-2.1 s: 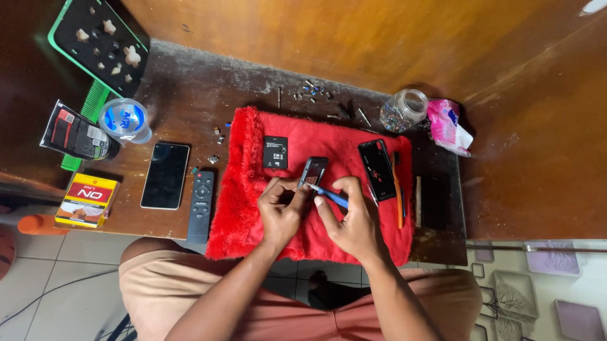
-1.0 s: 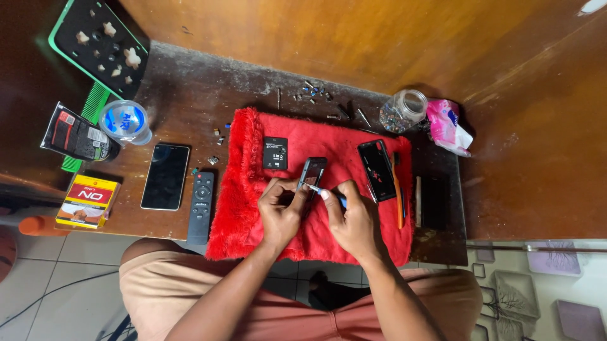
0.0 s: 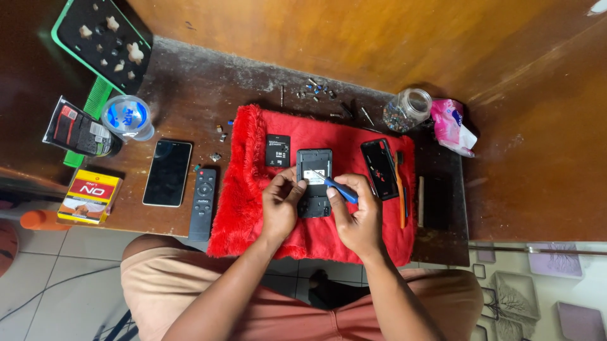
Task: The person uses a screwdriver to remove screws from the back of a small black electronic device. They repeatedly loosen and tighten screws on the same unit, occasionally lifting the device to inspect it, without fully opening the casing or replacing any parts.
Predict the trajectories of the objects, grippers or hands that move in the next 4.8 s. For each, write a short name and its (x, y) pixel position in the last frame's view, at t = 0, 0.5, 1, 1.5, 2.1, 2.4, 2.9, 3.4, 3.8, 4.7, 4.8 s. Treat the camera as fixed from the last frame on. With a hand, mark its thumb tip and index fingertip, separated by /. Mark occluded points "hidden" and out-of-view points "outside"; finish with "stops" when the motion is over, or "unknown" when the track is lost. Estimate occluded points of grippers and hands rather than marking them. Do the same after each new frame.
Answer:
blue-handled screwdriver: (337, 188) (339, 186) (336, 186) (338, 187) (334, 186) (332, 187) (330, 189) (330, 190) (326, 197) stops
left hand: (308, 178)/(305, 169) (307, 180)/(304, 173) (307, 180)/(304, 176) (307, 180)/(305, 175) (311, 184)/(307, 175) (311, 184)/(307, 178) (312, 187)/(304, 181) (306, 189)/(305, 174) (311, 185)/(303, 187) (308, 182)/(301, 181) (307, 182)/(301, 182)
right hand: (330, 190)/(335, 181) (337, 188)/(342, 179) (331, 189)/(335, 180) (332, 188)/(336, 181) (327, 189)/(331, 182) (329, 189)/(332, 183) (320, 195)/(326, 193) (330, 192)/(336, 178) (318, 199)/(330, 200) stops

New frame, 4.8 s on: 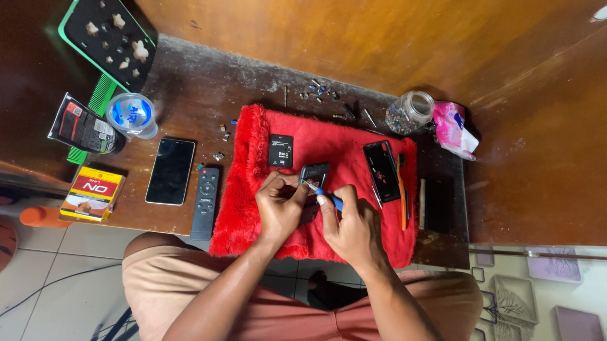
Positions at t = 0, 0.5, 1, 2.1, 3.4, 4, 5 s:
black phone with exposed back: (311, 190) (309, 190) (311, 189) (310, 187) (314, 184) (309, 190) (320, 199)
blue-handled screwdriver: (324, 194) (323, 196) (323, 195) (324, 194) (323, 191) (385, 181) (383, 165)
left hand: (308, 183)/(302, 182) (308, 182)/(301, 184) (305, 182)/(301, 183) (305, 182)/(299, 181) (309, 183)/(303, 183) (292, 171)/(290, 174) (316, 193)/(304, 168)
right hand: (322, 199)/(333, 198) (320, 199)/(331, 201) (316, 201)/(324, 195) (312, 198)/(324, 190) (329, 191)/(339, 213) (378, 179)/(386, 174) (375, 165)/(382, 160)

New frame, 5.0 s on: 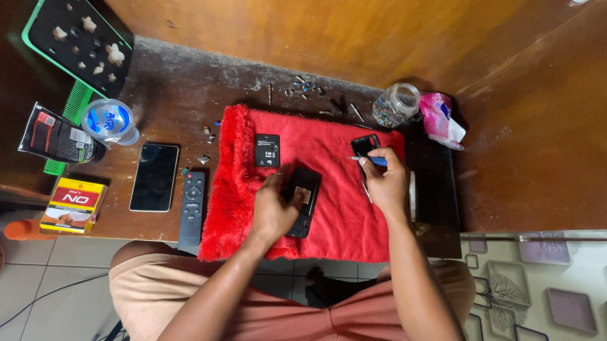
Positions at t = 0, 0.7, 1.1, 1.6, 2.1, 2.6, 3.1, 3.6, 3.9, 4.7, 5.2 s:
blue-handled screwdriver: (371, 160) (345, 186) (346, 187) (348, 193) (340, 204) (348, 193) (355, 187) (372, 186) (364, 192) stops
left hand: (304, 191)/(291, 167) (314, 181)/(314, 175) (312, 183)/(316, 181) (319, 191)/(319, 188) (314, 205)/(313, 203) (315, 198)/(314, 192) (308, 185)/(309, 185) (331, 189)/(331, 189) (331, 187)/(328, 187) (337, 191)/(328, 197) (335, 189)/(335, 187)
right hand: (363, 160)/(369, 155) (342, 185)/(348, 180) (344, 189)/(350, 184) (342, 193)/(348, 188) (331, 207)/(330, 202) (343, 194)/(347, 188) (351, 187)/(358, 183) (370, 185)/(376, 181) (362, 191)/(368, 185) (360, 194)/(364, 190) (367, 192)/(372, 188)

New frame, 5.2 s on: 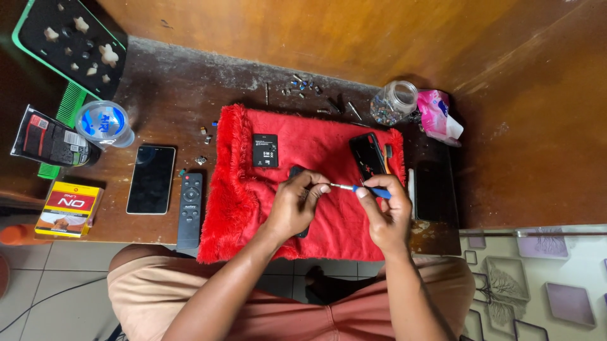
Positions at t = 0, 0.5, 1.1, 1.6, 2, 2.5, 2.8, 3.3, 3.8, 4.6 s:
blue-handled screwdriver: (360, 189) (354, 190) (341, 198) (345, 197) (346, 195) (348, 194) (347, 194) (350, 193) (350, 197) (346, 200)
left hand: (330, 188)/(330, 186) (312, 179)/(312, 173) (309, 190)/(310, 183) (312, 190)/(313, 180) (313, 189)/(313, 183) (310, 186)/(311, 183) (312, 186)/(311, 183) (315, 187)/(304, 160) (315, 189)/(297, 170) (318, 196)/(303, 183)
right hand: (361, 191)/(366, 186) (354, 191)/(359, 188) (343, 199)/(347, 194) (346, 197)/(352, 192) (347, 197)/(353, 192) (349, 196)/(354, 191) (348, 195)/(353, 191) (350, 195)/(356, 191) (347, 196)/(354, 195) (338, 198)/(342, 195)

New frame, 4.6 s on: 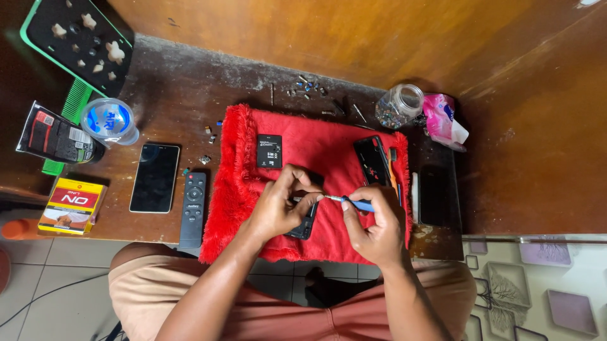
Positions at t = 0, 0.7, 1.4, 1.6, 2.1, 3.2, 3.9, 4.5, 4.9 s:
blue-handled screwdriver: (351, 202) (356, 196) (359, 184) (358, 184) (338, 186) (320, 184) stops
left hand: (322, 197)/(307, 183) (319, 191)/(320, 155) (316, 212)/(288, 189) (308, 197)/(292, 186) (304, 191)/(304, 181) (307, 191)/(308, 185) stops
right hand: (342, 199)/(347, 196) (355, 197)/(363, 191) (360, 182)/(366, 178) (360, 182)/(365, 178) (330, 185)/(339, 179) (312, 186)/(318, 180) (326, 190)/(329, 182) (320, 192)/(325, 176) (321, 195)/(325, 186)

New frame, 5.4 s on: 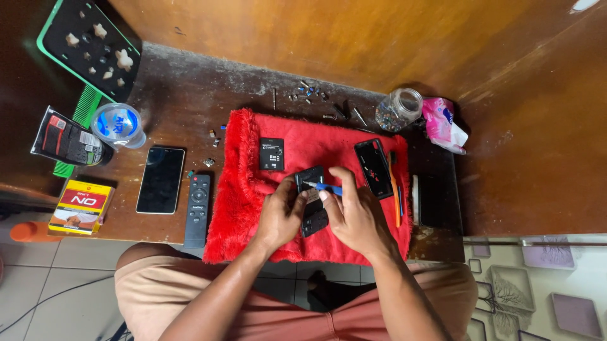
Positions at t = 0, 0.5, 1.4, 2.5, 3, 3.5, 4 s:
blue-handled screwdriver: (325, 188) (321, 190) (321, 191) (362, 203) (361, 200) (359, 200) (354, 203)
left hand: (309, 194)/(308, 187) (309, 192)/(309, 183) (305, 192)/(306, 175) (303, 195)/(298, 173) (307, 201)/(292, 171) (328, 203)/(324, 193) (324, 199)/(325, 195)
right hand: (322, 193)/(327, 176) (322, 194)/(319, 192) (322, 194)/(328, 198) (358, 204)/(356, 199) (361, 203)/(359, 199) (367, 201)/(361, 195) (362, 205)/(355, 199)

